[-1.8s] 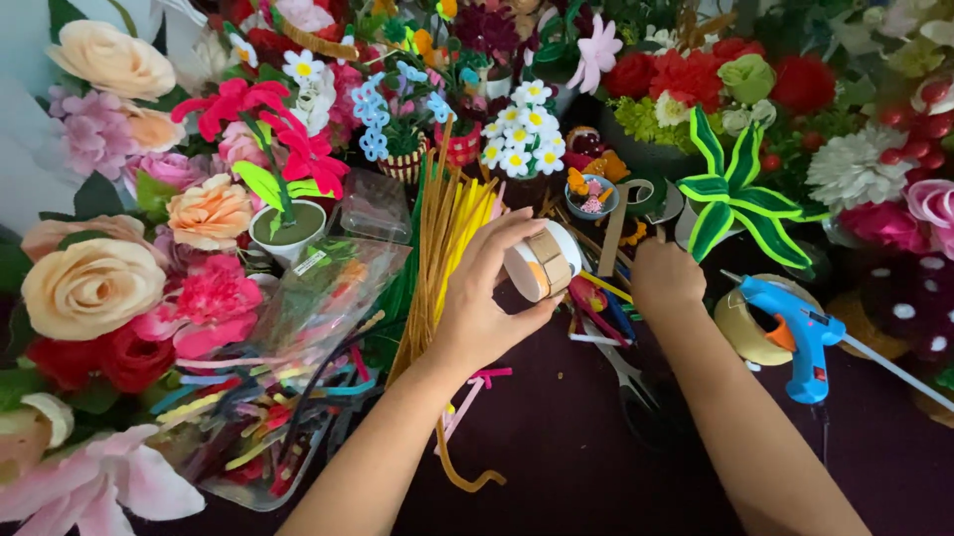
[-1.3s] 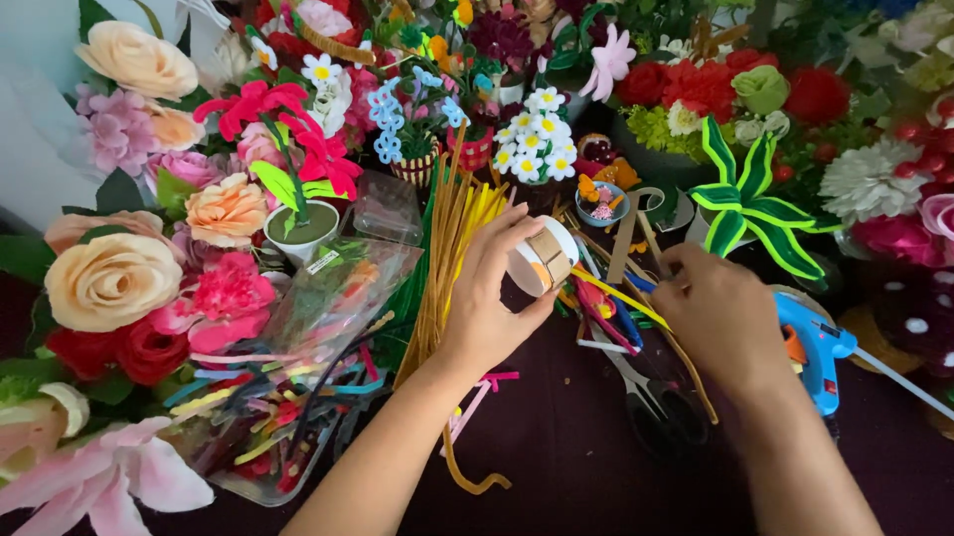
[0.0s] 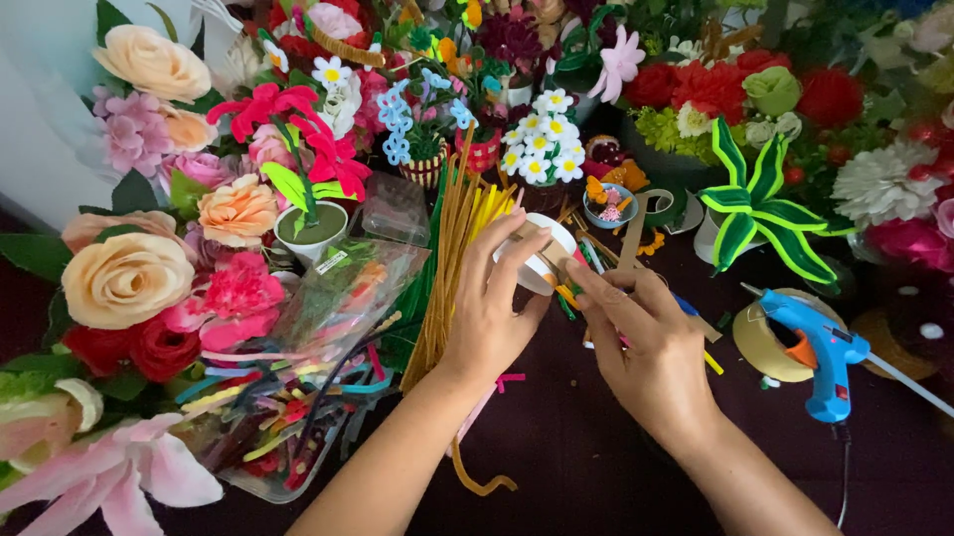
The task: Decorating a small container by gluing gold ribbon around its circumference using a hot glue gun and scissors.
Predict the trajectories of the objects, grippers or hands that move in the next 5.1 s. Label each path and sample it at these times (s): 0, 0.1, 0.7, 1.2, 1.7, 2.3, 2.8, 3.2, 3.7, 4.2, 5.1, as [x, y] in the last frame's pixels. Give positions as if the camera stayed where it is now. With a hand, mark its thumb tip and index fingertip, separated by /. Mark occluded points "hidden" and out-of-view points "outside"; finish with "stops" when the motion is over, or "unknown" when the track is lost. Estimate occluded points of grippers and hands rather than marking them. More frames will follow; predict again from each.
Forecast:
small white container: [538, 253] [538, 253] [548, 257] [552, 263] [560, 267] [571, 278] [576, 302] [586, 313] [587, 302] [594, 324] [588, 304]
gold ribbon strip: [563, 264] [564, 264] [568, 262] [574, 265] [574, 266] [585, 273] [596, 260] [631, 191] [679, 296] [670, 242] [673, 294]
left hand: [551, 281]/[550, 230] [550, 280]/[550, 230] [554, 290]/[551, 232] [566, 292]/[575, 252] [569, 296]/[568, 239] [574, 302]/[585, 254] [583, 321]/[589, 267] [603, 341]/[598, 273] [603, 344]/[593, 265] [606, 366]/[605, 285] [597, 344]/[595, 266]
right hand: [587, 293]/[572, 266] [588, 295]/[570, 265] [599, 296]/[571, 261] [597, 292]/[571, 263] [607, 301]/[583, 275] [620, 302]/[589, 276] [637, 289]/[608, 285] [614, 243]/[598, 254] [659, 295]/[679, 257] [604, 286]/[624, 298] [839, 380]/[847, 350]

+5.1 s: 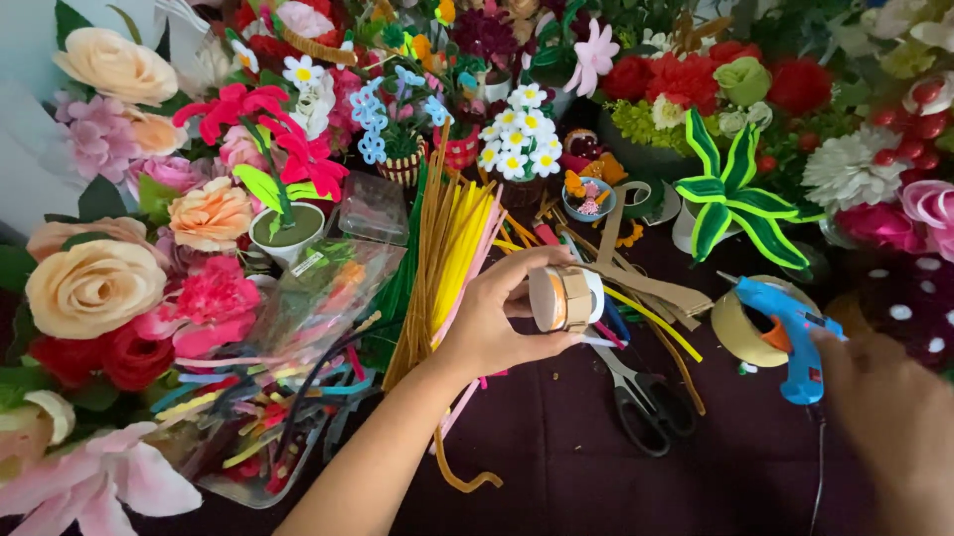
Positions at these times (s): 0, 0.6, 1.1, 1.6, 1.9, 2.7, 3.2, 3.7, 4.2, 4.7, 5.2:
small white container: [565, 298] [556, 286] [545, 273] [537, 274] [537, 274] [536, 272] [535, 270] [530, 267] stops
gold ribbon strip: [647, 286] [626, 265] [632, 269] [633, 277] [639, 277] [641, 276] [636, 275] [629, 277] [627, 273] [624, 266] [618, 254]
blue hot glue gun: [794, 323] [798, 320] [682, 319] [624, 293] [631, 294] [643, 297] [651, 301] stops
left hand: [576, 338]/[571, 260] [571, 337]/[554, 252] [568, 308]/[544, 232] [566, 308]/[545, 236] [563, 303]/[544, 237] [562, 298]/[542, 238] [561, 294]/[540, 234] [559, 293]/[536, 231] [557, 295]/[534, 231] [560, 296]/[533, 229] [557, 296]/[526, 225]
right hand: [816, 365]/[823, 335] [808, 340]/[781, 346] [692, 375]/[700, 334] [651, 344]/[651, 311] [651, 340]/[655, 307] [652, 341]/[653, 311] [656, 346]/[657, 310] [651, 349]/[653, 323] [654, 354]/[654, 330] [655, 357]/[656, 321] [649, 354]/[651, 327]

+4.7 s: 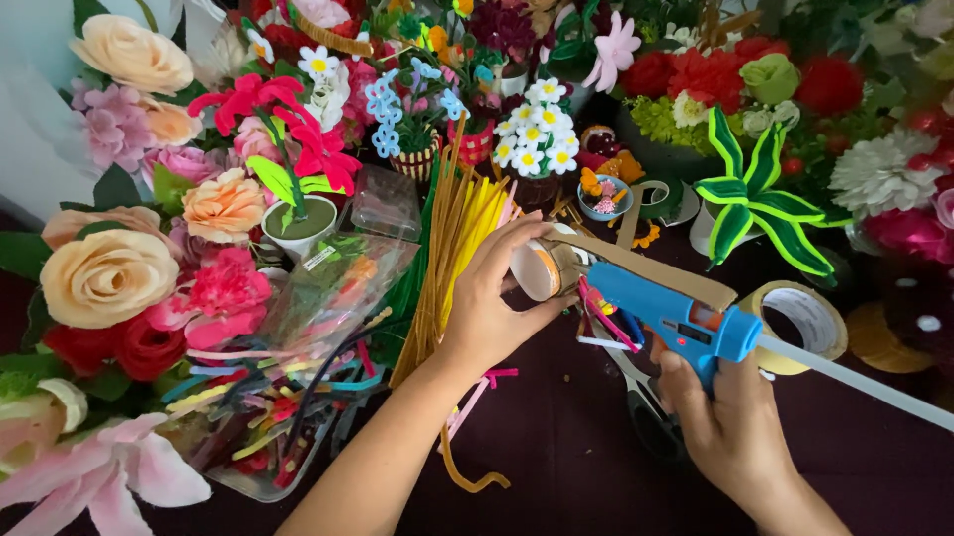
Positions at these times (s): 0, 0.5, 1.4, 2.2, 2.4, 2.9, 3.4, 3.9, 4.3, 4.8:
gold ribbon strip: [644, 268] [638, 255] [626, 236] [622, 236] [618, 225] [608, 229] [623, 243] [657, 303] [584, 260] [570, 258]
blue hot glue gun: [680, 317] [675, 315] [672, 325] [697, 331] [737, 329] [854, 347] [810, 322] [811, 333] stops
right hand: [672, 362]/[675, 325] [666, 359]/[669, 332] [661, 377]/[679, 344] [684, 374]/[694, 339] [742, 365]/[704, 342] [859, 372]/[828, 394] [815, 334]/[850, 397] [858, 290]/[851, 253] [612, 307]/[601, 270] [598, 311]/[588, 273]

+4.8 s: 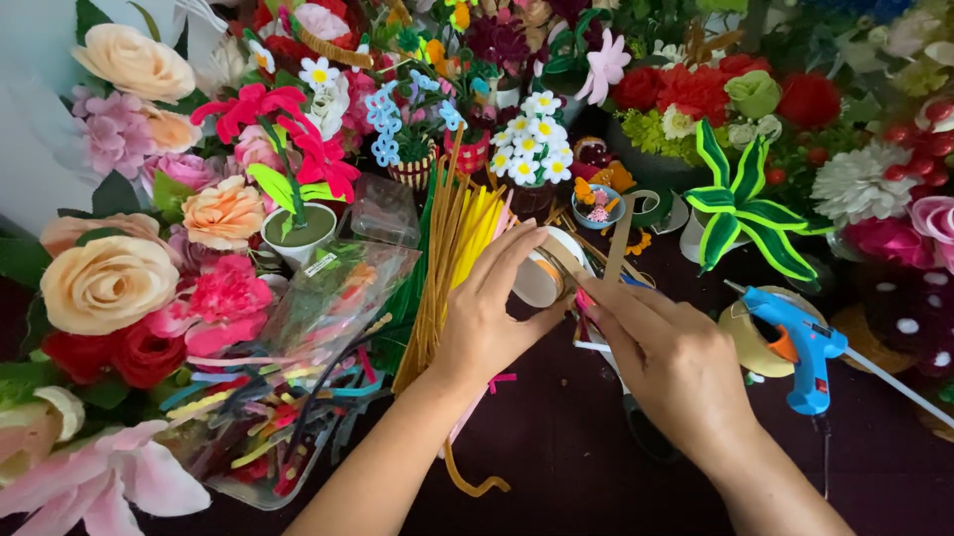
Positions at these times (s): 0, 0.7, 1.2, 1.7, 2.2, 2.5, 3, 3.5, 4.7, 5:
small white container: [547, 268] [543, 265] [542, 265] [541, 266] [541, 267] [542, 267] [541, 263] [544, 265] [544, 285] [553, 295]
gold ribbon strip: [568, 264] [559, 259] [559, 260] [557, 261] [558, 264] [559, 262] [559, 259] [558, 264] [606, 275] [611, 242]
left hand: [571, 294]/[545, 234] [569, 294]/[525, 227] [570, 293]/[553, 244] [568, 288]/[542, 234] [566, 289]/[541, 232] [576, 301]/[540, 226] [556, 297]/[532, 220] [552, 292]/[541, 228] [576, 321]/[537, 208] [582, 323]/[578, 260]
right hand: [595, 314]/[585, 278] [587, 314]/[577, 274] [587, 315]/[577, 277] [586, 318]/[573, 278] [581, 311]/[575, 285] [587, 302]/[578, 278] [592, 296]/[570, 281] [595, 308]/[567, 268] [594, 279]/[590, 236] [593, 263]/[606, 225]

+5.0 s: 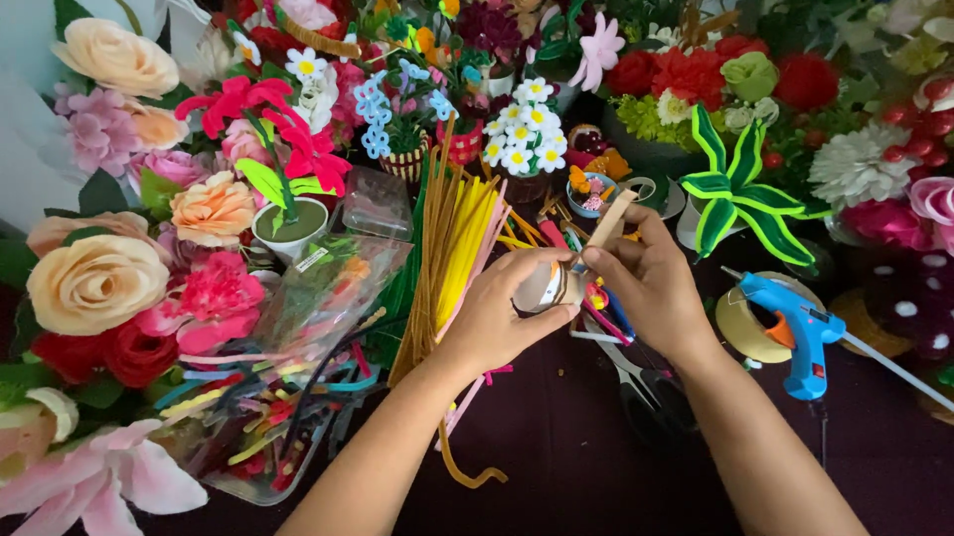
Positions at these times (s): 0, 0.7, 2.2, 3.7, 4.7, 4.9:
small white container: [547, 286] [540, 276] [537, 295] [503, 242] [531, 257] [533, 255]
gold ribbon strip: [605, 231] [568, 236] [586, 283] [520, 237] [542, 235] [545, 233]
black-handled scissors: [635, 383] [634, 383] [619, 317] [581, 376] stops
left hand: [576, 313]/[572, 249] [554, 288]/[549, 248] [550, 319]/[549, 278] [537, 277]/[480, 178] [540, 286]/[531, 213] [543, 285]/[527, 205]
right hand: [587, 252]/[600, 214] [652, 426]/[655, 384] [621, 382]/[664, 342] [594, 414]/[621, 402] [545, 281]/[559, 233] [548, 276]/[562, 227]

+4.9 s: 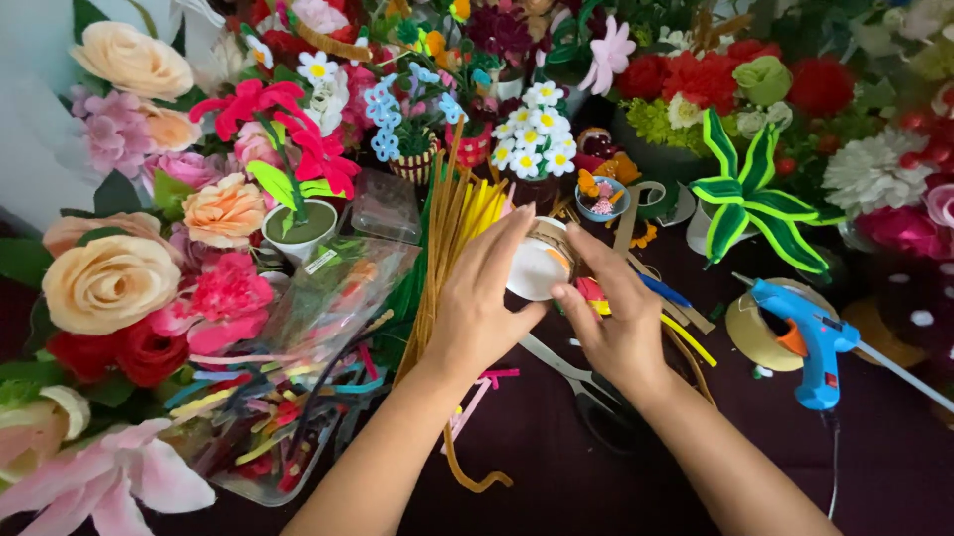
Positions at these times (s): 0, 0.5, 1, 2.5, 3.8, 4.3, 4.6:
small white container: [541, 259] [542, 263] [549, 272] [517, 237] stops
gold ribbon strip: [553, 237] [571, 261] [574, 270] [515, 231] [517, 238] [527, 242] [527, 243]
blue hot glue gun: [809, 328] [809, 328] [809, 328] [820, 323] [627, 273] [621, 276] [619, 277]
left hand: [551, 289]/[535, 209] [570, 306]/[544, 210] [579, 317]/[558, 225] [531, 263]/[506, 208] [543, 273]/[506, 202] [522, 271]/[515, 210] [519, 271]/[515, 209]
right hand: [556, 281]/[571, 231] [596, 261]/[589, 223] [584, 269]/[582, 228] [829, 369]/[797, 382] [610, 306]/[606, 310] [615, 316]/[613, 282] [615, 317]/[613, 277]

